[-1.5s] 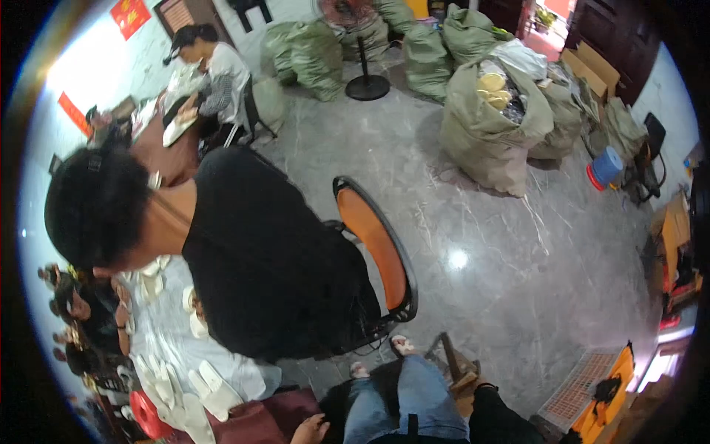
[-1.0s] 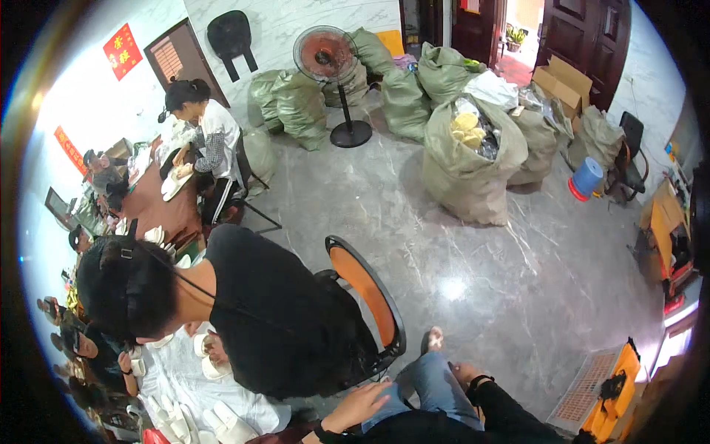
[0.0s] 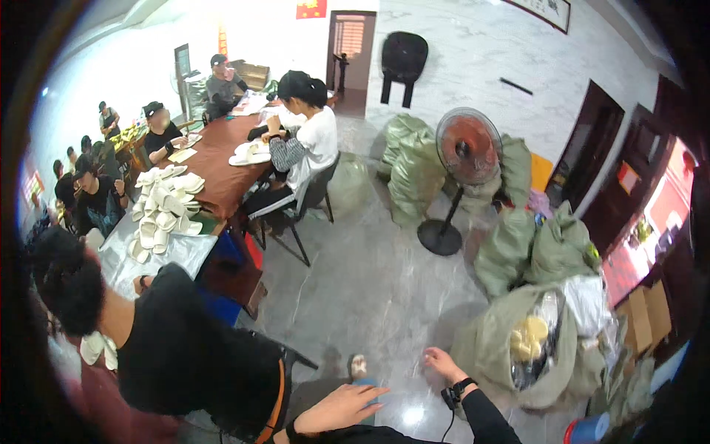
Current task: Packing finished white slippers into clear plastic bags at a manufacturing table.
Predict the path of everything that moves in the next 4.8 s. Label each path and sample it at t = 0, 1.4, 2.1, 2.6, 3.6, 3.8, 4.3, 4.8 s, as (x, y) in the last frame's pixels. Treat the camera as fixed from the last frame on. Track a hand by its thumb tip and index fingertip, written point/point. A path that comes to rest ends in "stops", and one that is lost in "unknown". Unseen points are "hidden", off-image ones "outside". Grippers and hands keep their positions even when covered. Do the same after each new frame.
stack of clear plastic bags: (251, 104) (251, 104) (251, 104) (251, 104) (267, 146) (268, 147) (264, 148) (294, 142)
left hand: (381, 404)/(390, 386) (359, 149)/(358, 144) (346, 119)/(343, 119) (335, 119)/(331, 122) (278, 106)/(269, 104) (288, 116)/(283, 114) (296, 118)/(289, 117) (293, 125)/(283, 128)
right hand: (426, 358)/(426, 353) (365, 104)/(365, 106) (300, 119)/(300, 110) (288, 107)/(289, 108) (300, 101)/(288, 110) (303, 108)/(294, 117) (293, 124)/(293, 123) (318, 115)/(315, 118)

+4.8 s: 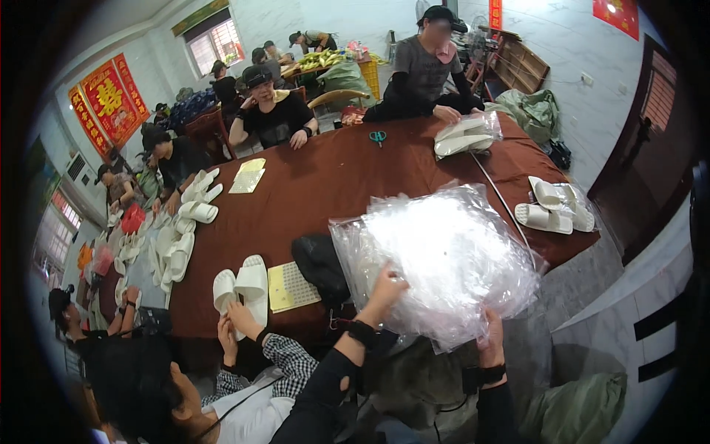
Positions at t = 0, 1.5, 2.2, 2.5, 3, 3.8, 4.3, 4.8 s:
stack of clear plastic bags: (449, 261) (423, 291) (419, 310) (397, 323) (412, 298) (523, 342) (196, 370) (152, 379)
left hand: (403, 282)/(389, 261) (416, 336)/(355, 319) (405, 357)/(400, 346) (385, 370)/(381, 360) (387, 375)/(391, 369) outside outside (141, 414)/(143, 408)
right hand: (482, 304)/(473, 300) (450, 356)/(446, 350) (462, 364)/(456, 362) (479, 355)/(501, 343) (474, 325)/(472, 319) (364, 404)/(347, 388) outside (161, 390)/(167, 386)

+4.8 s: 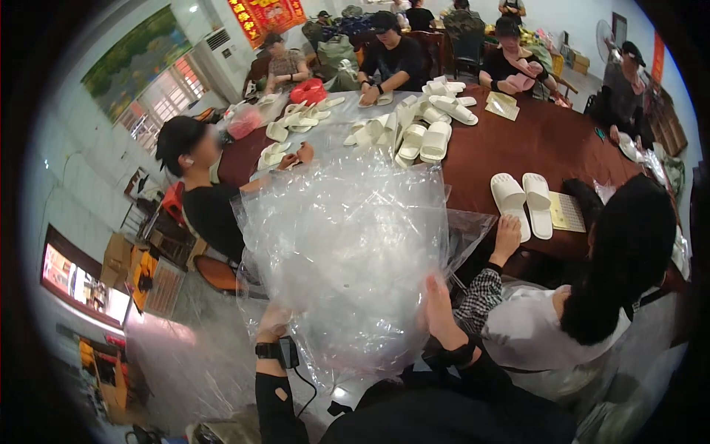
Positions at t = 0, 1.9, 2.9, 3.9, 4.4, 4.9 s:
stack of clear plastic bags: (346, 261) (426, 188) stops
left hand: (297, 308)/(302, 299) (389, 223)/(391, 218) (390, 222)/(394, 217) (389, 221)/(395, 214) (387, 225)/(394, 218) (386, 205)/(399, 219)
right hand: (429, 275)/(419, 273) (440, 175)/(435, 163) (439, 172)/(433, 163) (442, 173)/(434, 166) (434, 175)/(432, 149) (440, 177)/(428, 166)

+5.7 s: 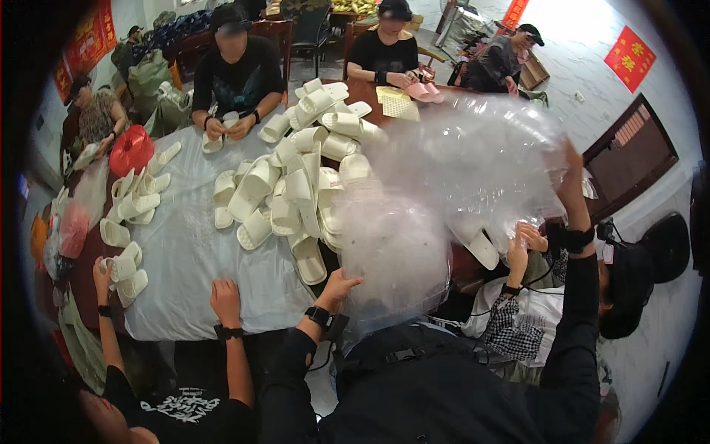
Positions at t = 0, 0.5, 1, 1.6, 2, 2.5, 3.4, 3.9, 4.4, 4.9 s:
stack of clear plastic bags: (427, 216) (382, 244) (384, 250) (384, 250) (384, 253) (399, 246) (392, 241) (397, 238) (394, 244) (392, 245)
left hand: (363, 279)/(362, 272) (347, 280)/(351, 274) (304, 284)/(313, 278) (345, 281)/(337, 273) (341, 281)/(336, 274) (341, 271)/(340, 268) (359, 265)/(353, 260) stops
right hand: (548, 161)/(556, 134) (405, 298)/(396, 284) (393, 323)/(384, 317) (399, 342)/(380, 323) (378, 325)/(376, 294) (452, 246)/(460, 228) (399, 248)/(418, 227) (371, 297)/(380, 262) (463, 232)/(489, 214) (458, 233)/(482, 207)

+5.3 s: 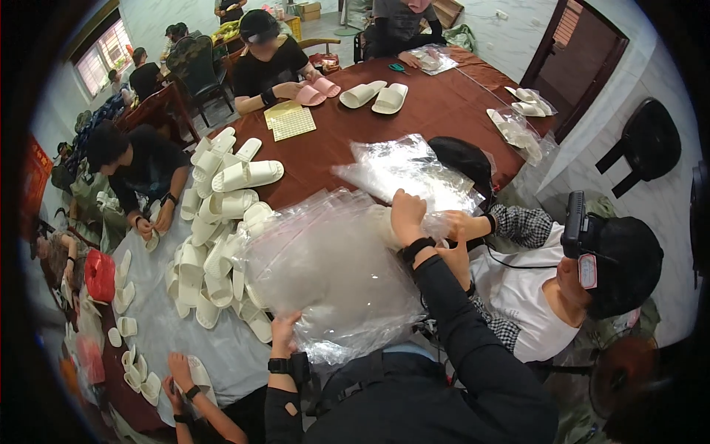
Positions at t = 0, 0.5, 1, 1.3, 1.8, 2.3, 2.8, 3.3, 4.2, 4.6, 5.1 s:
stack of clear plastic bags: (331, 275) (314, 279) (316, 286) (319, 282) (320, 317) (383, 406) outside hidden hidden outside outside
loose clear plastic bag: (408, 180) (312, 258) hidden hidden hidden hidden hidden hidden hidden hidden hidden
left hand: (300, 313)/(296, 305) (299, 315)/(295, 310) (281, 328)/(289, 321) (288, 322)/(292, 320) (312, 359)/(309, 351) outside outside unknown
right hand: (400, 202)/(402, 194) (348, 295)/(328, 267) (305, 342)/(292, 323) (301, 357)/(298, 330) (368, 308)/(389, 276) (431, 330)/(418, 330) outside unknown

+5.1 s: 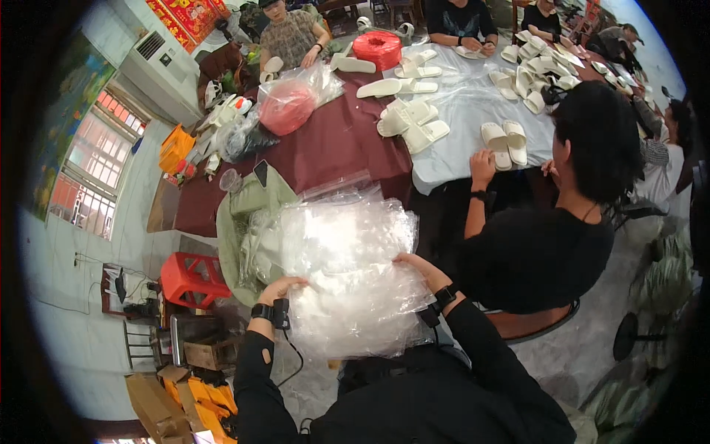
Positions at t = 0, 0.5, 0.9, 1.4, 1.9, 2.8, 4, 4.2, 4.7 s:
stack of clear plastic bags: (349, 272) (355, 192) (341, 146) (312, 149) (323, 150) (331, 156) (336, 152) stops
left hand: (299, 278)/(305, 281) (313, 185)/(319, 190) (302, 153)/(308, 146) (279, 145)/(285, 148) (286, 162)/(283, 144) (287, 164)/(304, 152) (321, 154)/(323, 135) (321, 157)/(323, 140) (288, 127)/(287, 118)
right hand: (398, 262)/(388, 264) (405, 187)/(397, 188) (374, 156)/(374, 150) (348, 119)/(342, 113) (367, 139)/(359, 139) (367, 151)/(359, 150) (356, 140)/(351, 141) (316, 139)/(310, 132) (306, 153)/(303, 139)

